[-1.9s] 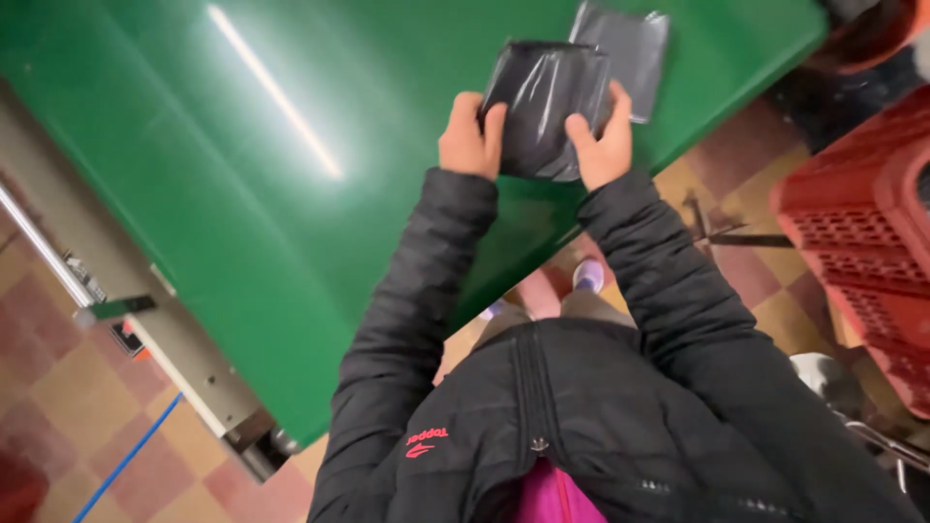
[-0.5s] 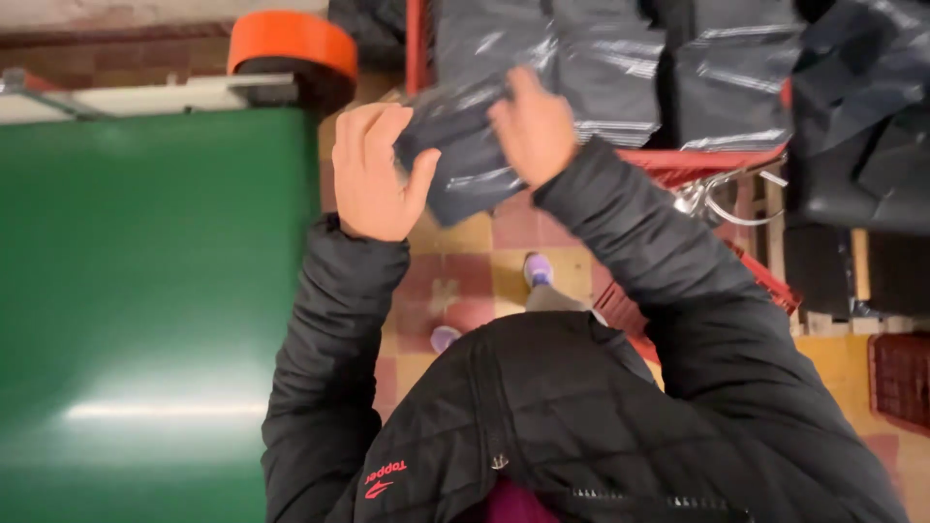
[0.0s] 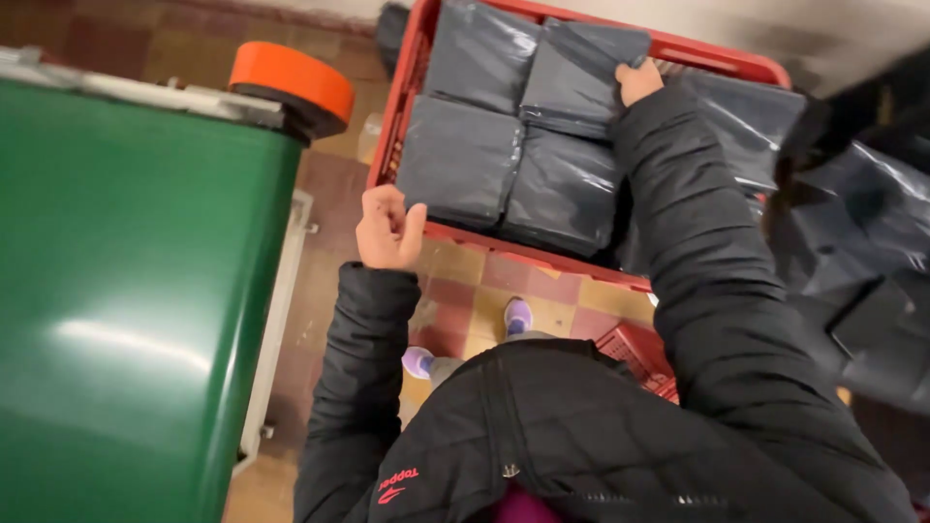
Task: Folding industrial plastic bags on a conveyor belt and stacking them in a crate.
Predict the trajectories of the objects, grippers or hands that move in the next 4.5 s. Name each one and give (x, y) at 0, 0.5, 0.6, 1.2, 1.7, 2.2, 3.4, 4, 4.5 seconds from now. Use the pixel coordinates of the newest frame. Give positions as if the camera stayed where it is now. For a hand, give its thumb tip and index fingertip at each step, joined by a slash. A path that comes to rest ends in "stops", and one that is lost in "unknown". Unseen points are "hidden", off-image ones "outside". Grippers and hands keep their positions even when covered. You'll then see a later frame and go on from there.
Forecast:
dark gray plastic bag: (581, 76) (416, 148) (416, 148) hidden hidden hidden hidden hidden hidden
dark gray plastic bag: hidden hidden hidden (238, 80) (235, 87) (178, 113) (182, 114) (224, 136) (247, 136)
left hand: (422, 210)/(402, 198) (359, 281)/(377, 294) (368, 278)/(382, 291) (322, 265)/(284, 243) (285, 204)/(279, 192) (68, 140)/(78, 146) (142, 120)/(158, 99) (208, 202)/(162, 193) (252, 200)/(251, 195)
right hand: (619, 61)/(624, 50) (488, 166)/(510, 101) (400, 219)/(393, 174) (349, 98)/(344, 66) (377, 83)/(387, 45) outside/(183, 12) (114, 45)/(106, 42) (255, 104)/(232, 104) (283, 205)/(274, 202)

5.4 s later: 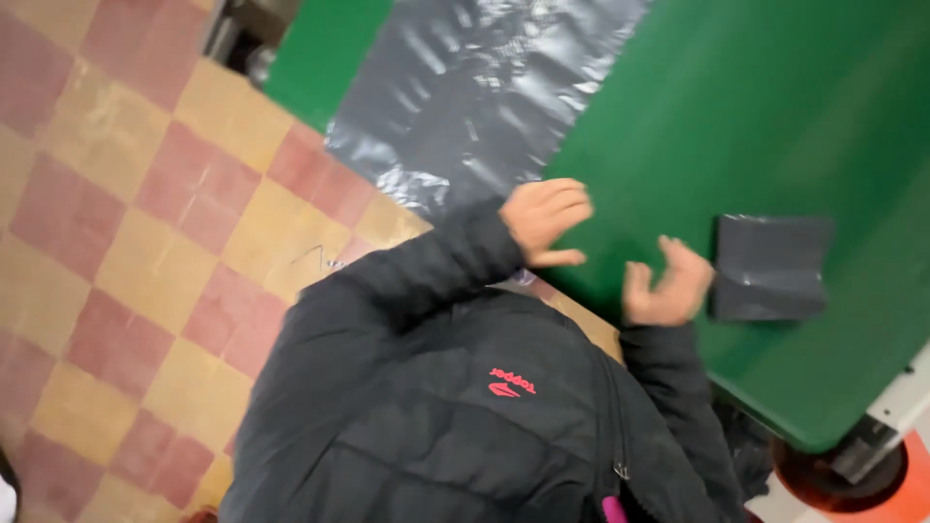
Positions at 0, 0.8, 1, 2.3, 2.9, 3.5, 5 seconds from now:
dark gray plastic bag: (770, 267) (770, 267) (770, 267) (770, 267) (770, 267) (770, 267) (740, 182)
dark gray plastic bag: (487, 87) (546, 69) (575, 32) (566, 42) (550, 53) (591, 87) (782, 194)
left hand: (584, 257)/(590, 207) (444, 114)/(449, 104) outside outside (457, 85)/(459, 79) (551, 58)/(535, 47) (742, 153)/(733, 119)
right hand: (640, 261)/(669, 241) (582, 223)/(581, 224) (684, 87)/(686, 101) (600, 108)/(605, 105) (547, 119)/(547, 98) (577, 133)/(577, 114) (747, 197)/(799, 196)

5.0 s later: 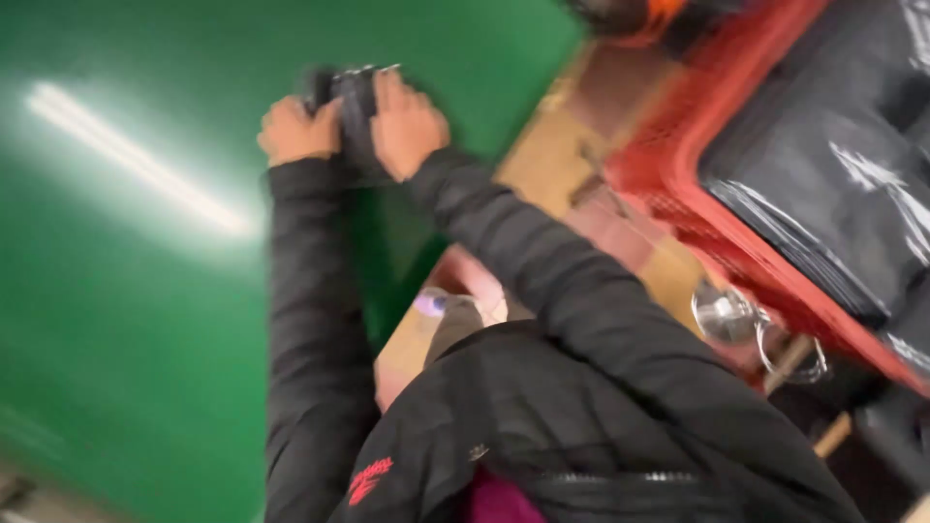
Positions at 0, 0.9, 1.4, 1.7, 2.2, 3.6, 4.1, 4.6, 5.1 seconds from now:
dark gray plastic bag: (357, 128) (891, 82) hidden hidden hidden hidden hidden hidden hidden
dark gray plastic bag: (355, 116) (904, 71) outside outside outside hidden hidden hidden hidden
dark gray plastic bag: hidden hidden hidden hidden (482, 50) (477, 126) (473, 117) (463, 128) (506, 139)
left hand: (338, 104)/(302, 106) (639, 166)/(622, 165) (647, 169)/(634, 169) (615, 199)/(601, 206) (604, 223)/(583, 203) (372, 121)/(390, 131) (392, 128)/(380, 135) (460, 119)/(451, 90) (469, 203)/(438, 196)
right hand: (375, 123)/(382, 71) outside outside (923, 45)/outside (664, 178)/(644, 123) (489, 20)/(491, 9) (476, 23)/outside (464, 48)/(462, 47) (568, 124)/(565, 127)

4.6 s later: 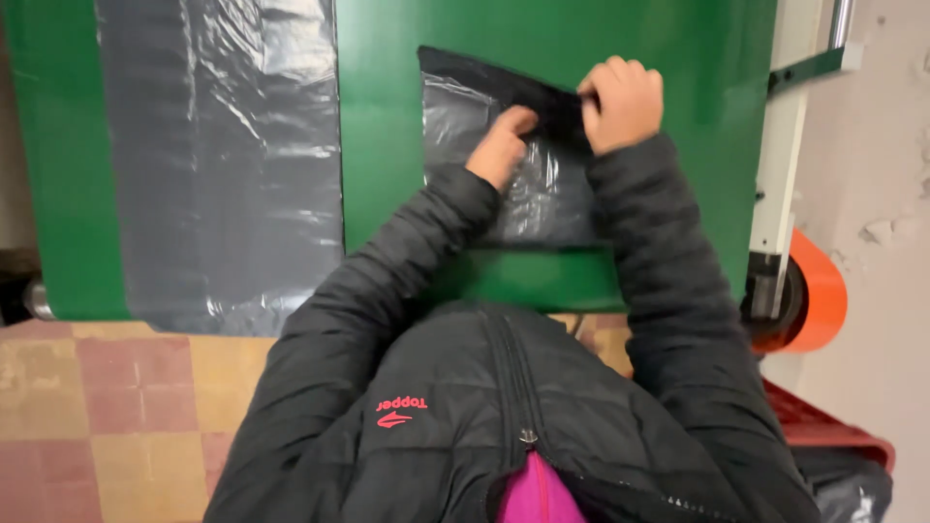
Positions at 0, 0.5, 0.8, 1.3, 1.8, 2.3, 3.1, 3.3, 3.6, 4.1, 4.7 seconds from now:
dark gray plastic bag: (516, 153) (536, 199) (535, 204) (576, 207) (585, 218) (550, 213) stops
dark gray plastic bag: (225, 153) (225, 153) (225, 153) (225, 153) (225, 153) (225, 153) (274, 183) (306, 171) (335, 138) (319, 154) (295, 149)
left hand: (525, 144)/(532, 112) (461, 219)/(439, 185) (476, 246)/(472, 243) (548, 153)/(529, 189) (557, 181)/(539, 179) (356, 345)/(328, 292) (171, 302)/(176, 285) (181, 166)/(178, 149) (227, 40)/(221, 30) (212, 72)/(192, 53) (153, 114)/(205, 108)
right hand: (585, 95)/(587, 93) (594, 235)/(592, 236) (576, 244)/(568, 231) (576, 257)/(578, 244) (588, 253)/(598, 242) (383, 320)/(348, 307) (389, 289)/(391, 286) (410, 192)/(404, 190) (394, 36)/(394, 39) (358, 85)/(375, 59) (344, 201)/(332, 199)

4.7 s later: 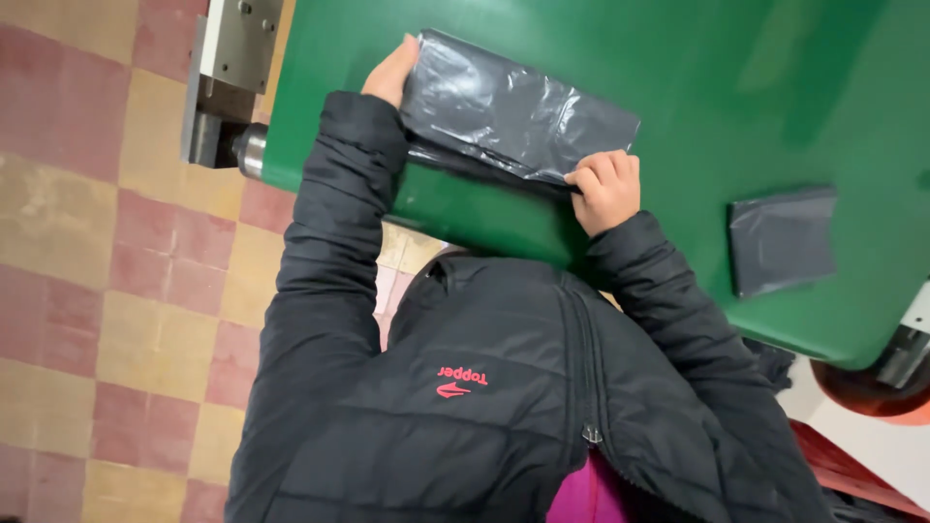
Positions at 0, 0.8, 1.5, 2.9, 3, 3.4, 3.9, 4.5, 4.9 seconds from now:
dark gray plastic bag: (782, 241) (782, 241) (782, 241) (816, 399) (808, 437) outside hidden hidden hidden
dark gray plastic bag: (516, 113) (525, 171) (597, 153) (832, 402) (836, 453) outside hidden hidden hidden
dark gray plastic bag: hidden hidden hidden hidden hidden hidden hidden (835, 91) (757, 172)
left hand: (401, 41)/(439, 46) (497, 153)/(489, 168) (568, 111)/(557, 93) (834, 398)/(871, 401) (845, 444)/(887, 456) (796, 457)/(786, 450) (638, 321)/(627, 314) (647, 308)/(660, 286) (634, 300)/(692, 275)
right hand: (575, 186)/(572, 182) (508, 243)/(484, 223) (576, 189)/(568, 173) (792, 375)/(844, 368) (784, 411)/(822, 403) outside unknown

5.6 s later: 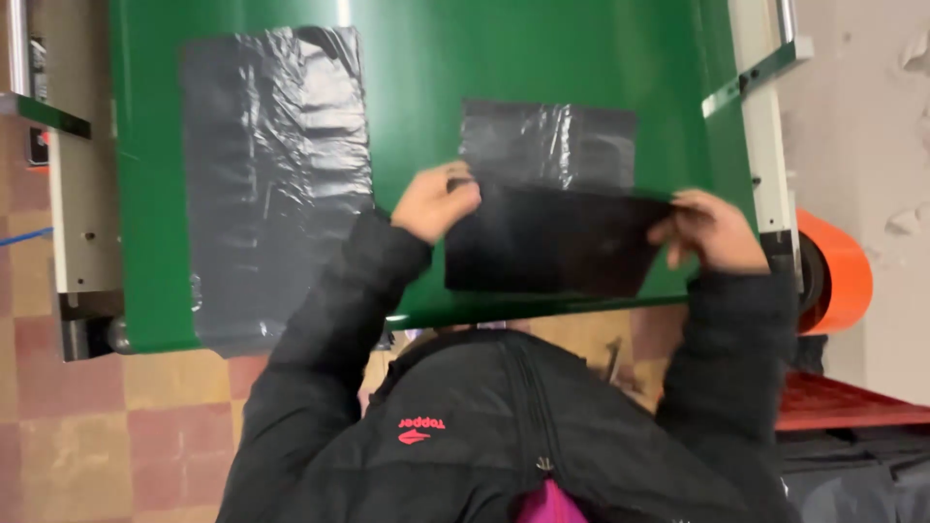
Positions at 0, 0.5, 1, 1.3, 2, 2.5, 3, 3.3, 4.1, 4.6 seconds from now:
dark gray plastic bag: (552, 211) (557, 206) (557, 205) (554, 220) (568, 246) (609, 222) (607, 221) (624, 224) stops
dark gray plastic bag: (276, 182) (276, 182) (276, 182) (276, 182) (276, 182) (276, 182) (276, 182) (276, 182) (312, 239) (353, 169)
left hand: (476, 190)/(478, 187) (458, 119)/(456, 125) (506, 153)/(494, 128) (537, 233)/(546, 203) (508, 298)/(512, 287) (571, 191)/(569, 217) (564, 214)/(545, 207) (454, 301)/(424, 263) (275, 352)/(275, 319) (250, 122)/(270, 129)
right hand: (686, 207)/(669, 205) (637, 140)/(662, 109) (611, 147)/(625, 120) (624, 189)/(630, 187) (586, 293)/(582, 276) (620, 260)/(619, 243) (632, 259)/(641, 250) (480, 297)/(458, 275) (401, 315)/(382, 308) (412, 117)/(413, 110)

